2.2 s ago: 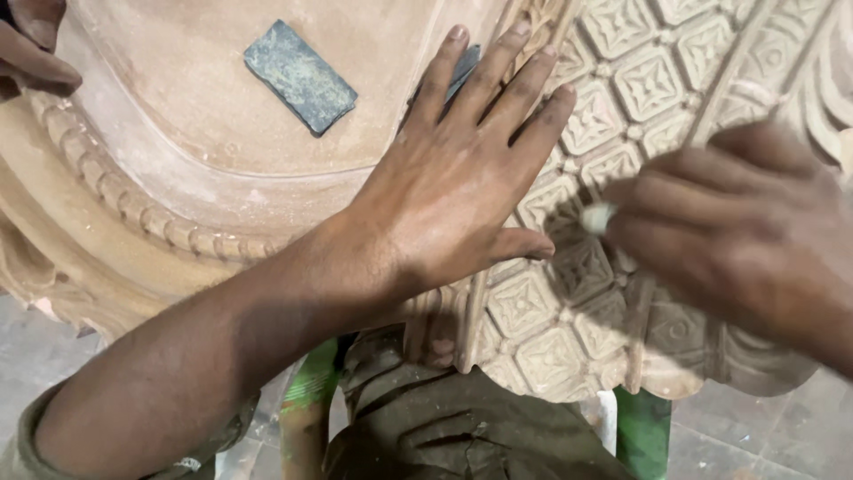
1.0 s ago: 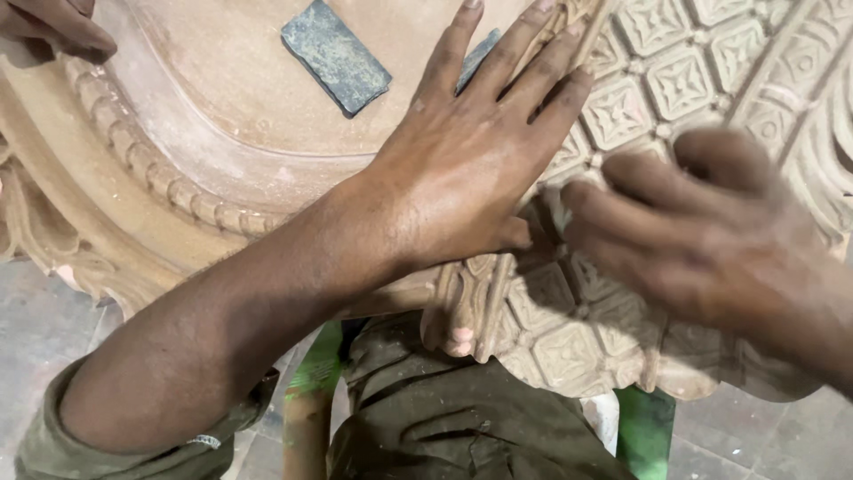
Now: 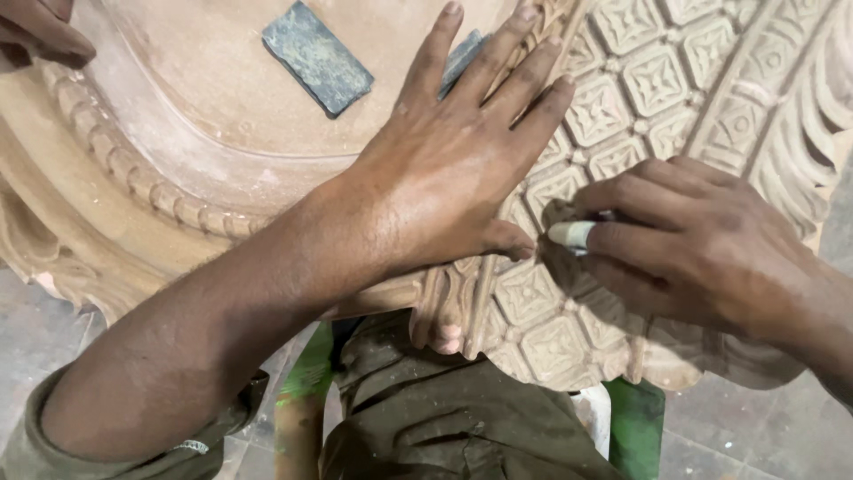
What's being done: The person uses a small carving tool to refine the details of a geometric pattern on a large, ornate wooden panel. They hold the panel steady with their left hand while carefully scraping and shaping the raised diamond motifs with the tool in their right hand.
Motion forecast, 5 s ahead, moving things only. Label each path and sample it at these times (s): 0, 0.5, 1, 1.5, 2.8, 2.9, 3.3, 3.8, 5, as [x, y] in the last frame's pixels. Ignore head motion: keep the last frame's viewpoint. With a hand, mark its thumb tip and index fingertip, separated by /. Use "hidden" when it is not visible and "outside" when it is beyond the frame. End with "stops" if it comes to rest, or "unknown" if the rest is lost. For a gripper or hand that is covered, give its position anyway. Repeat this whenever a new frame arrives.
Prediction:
dark folded sandpaper piece: [594, 229] [595, 165] hidden hidden hidden hidden hidden hidden [604, 149]
left hand: [517, 249]/[561, 77] [493, 265]/[553, 71] [487, 265]/[548, 56] [492, 265]/[543, 57] [494, 265]/[540, 58] [494, 264]/[539, 59] [495, 264]/[536, 56] [496, 255]/[535, 57] [506, 252]/[542, 45]
right hand: [617, 267]/[611, 241] [610, 193]/[600, 175] [569, 190]/[564, 183] [580, 201]/[569, 197] [609, 143]/[605, 132] [610, 137]/[604, 128] [590, 154]/[602, 144] [580, 158]/[575, 146] [615, 161]/[630, 135]

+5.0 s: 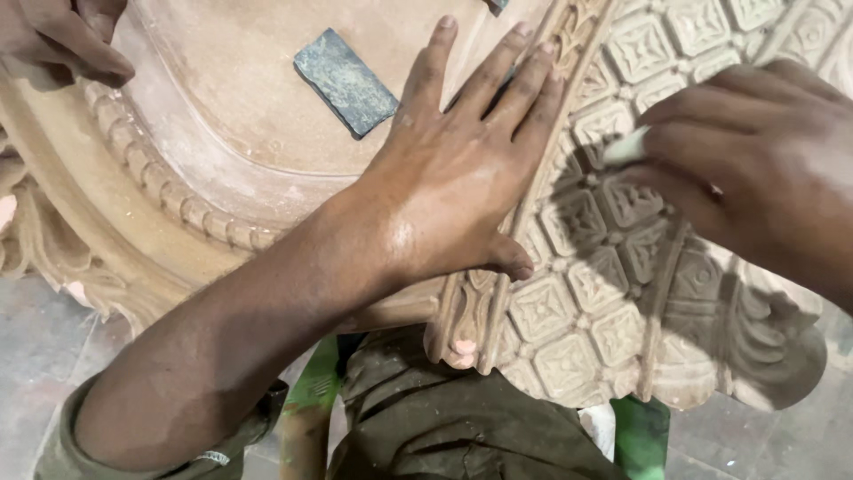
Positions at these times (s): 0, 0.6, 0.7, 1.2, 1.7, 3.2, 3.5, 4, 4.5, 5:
dark folded sandpaper piece: [618, 165] [675, 153] [680, 154] [682, 121] [684, 88] [670, 100] [653, 112] [653, 96] [649, 99] [685, 181]
left hand: [521, 264]/[563, 65] [568, 246]/[557, 166] [570, 247]/[554, 173] [591, 236]/[582, 158] [576, 224]/[583, 113] [582, 221]/[585, 108] [576, 214]/[585, 123] [587, 207]/[592, 129] [586, 208]/[590, 131] [602, 236]/[605, 162]
right hand: [629, 177]/[645, 153] [665, 184]/[678, 167] [665, 183]/[672, 168] [707, 171]/[639, 153] [692, 122]/[687, 94] [675, 144]/[673, 122] [711, 140]/[675, 149] [694, 143]/[668, 141] [662, 153]/[650, 132] [685, 213]/[696, 185]

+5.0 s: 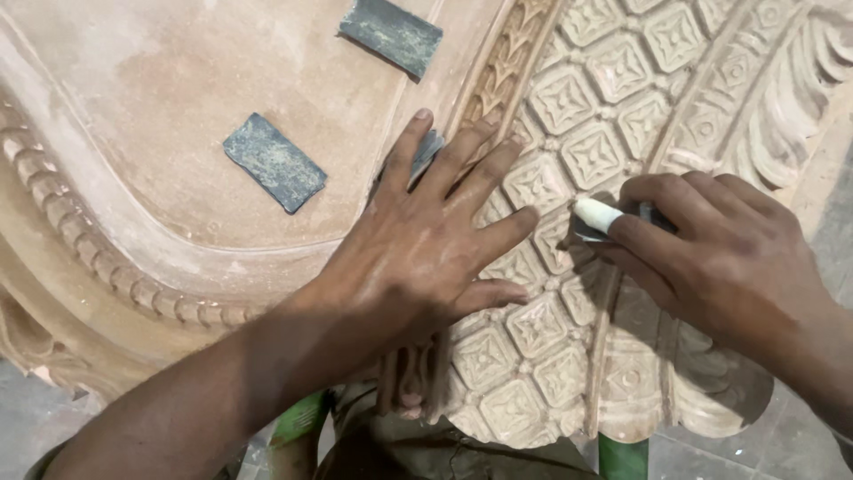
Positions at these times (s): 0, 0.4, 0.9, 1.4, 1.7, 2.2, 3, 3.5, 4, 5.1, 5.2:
dark folded sandpaper piece: [613, 224] [574, 214] [570, 164] hidden hidden hidden hidden hidden [687, 201] [707, 312] [682, 310]
left hand: [525, 290]/[526, 218] [496, 250]/[483, 177] [492, 236]/[482, 133] [485, 239]/[477, 138] [489, 242]/[479, 142] [491, 239]/[475, 142] [495, 249]/[472, 152] [495, 253]/[480, 149] [553, 362]/[571, 221] [571, 275]/[589, 229] [564, 296]/[583, 228]
right hand: [616, 254]/[623, 227] [578, 246]/[583, 223] [584, 193]/[580, 172] [573, 119]/[588, 124] [551, 137]/[561, 131] [544, 140]/[557, 134] [559, 141]/[548, 136] [560, 139]/[543, 133] [669, 219]/[710, 180] [676, 334]/[687, 283] [672, 336]/[679, 281]

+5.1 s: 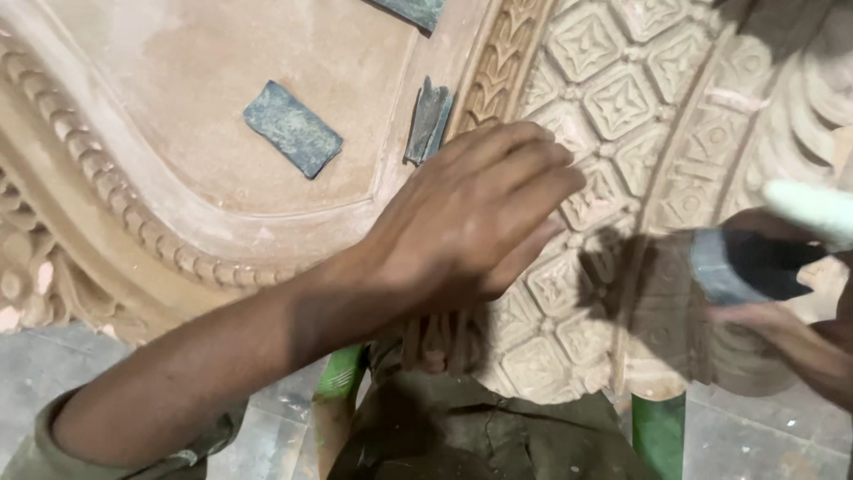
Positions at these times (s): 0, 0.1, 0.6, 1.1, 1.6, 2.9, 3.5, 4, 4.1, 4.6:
dark folded sandpaper piece: [749, 265] [720, 264] [672, 293] [690, 270] [624, 256] [598, 232] [638, 236] [633, 228] [642, 219] [612, 240]
left hand: [571, 225]/[593, 173] [565, 248]/[587, 172] [543, 346]/[593, 214] [564, 377]/[604, 303] [580, 336]/[598, 236] [573, 293]/[558, 189] [553, 283]/[560, 198] [553, 275]/[556, 191] [553, 276]/[555, 192] [558, 270]/[561, 187]
right hand: [710, 291]/[727, 234] [706, 293]/[719, 231] [659, 306]/[673, 253] [678, 296]/[708, 255] [652, 286]/[660, 265] [616, 229]/[636, 229] [622, 244]/[640, 234] [635, 248]/[628, 228] [633, 245]/[628, 222] [620, 252]/[619, 227]

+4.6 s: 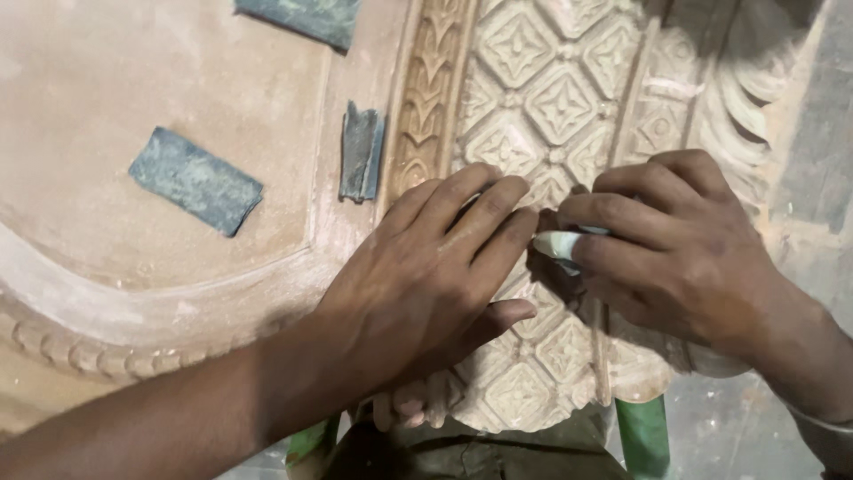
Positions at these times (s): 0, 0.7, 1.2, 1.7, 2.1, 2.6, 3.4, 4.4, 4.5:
dark folded sandpaper piece: [581, 245] [652, 185] [594, 220] [579, 209] [568, 201] [559, 193] [532, 202] [582, 213] [564, 211]
left hand: [538, 305]/[528, 207] [535, 336]/[555, 235] [544, 329]/[539, 213] [540, 311]/[522, 202] [521, 280]/[500, 220] [527, 268]/[527, 201] [526, 269]/[520, 208] [518, 274]/[515, 173] [522, 279]/[513, 170]
right hand: [590, 257]/[587, 231] [649, 196]/[655, 191] [611, 208]/[636, 209] [591, 205]/[598, 201] [598, 224]/[607, 194] [586, 191]/[570, 189] [588, 206]/[564, 195] [601, 234]/[624, 195] [583, 234]/[600, 203]

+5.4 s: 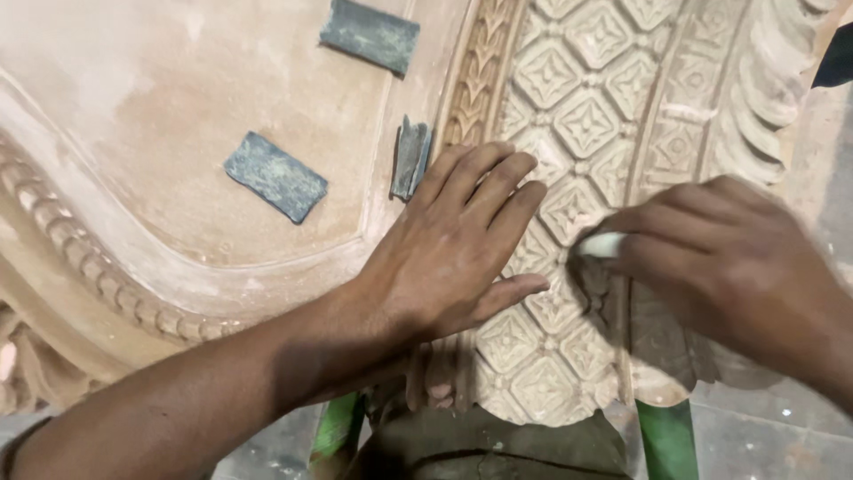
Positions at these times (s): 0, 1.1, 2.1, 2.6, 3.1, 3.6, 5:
dark folded sandpaper piece: [586, 251] hidden [595, 236] [620, 215] [647, 191] hidden hidden
left hand: [545, 284]/[533, 178] [544, 287]/[537, 185] [544, 282]/[543, 190] [542, 281]/[541, 192] [542, 287]/[547, 192] [548, 279]/[529, 165] [543, 278]/[536, 149]
right hand: [618, 255]/[621, 240] [607, 243]/[613, 240] [612, 223]/[625, 232] [618, 233]/[617, 217] [600, 209]/[632, 198] [600, 202]/[604, 207] [601, 220]/[593, 210]

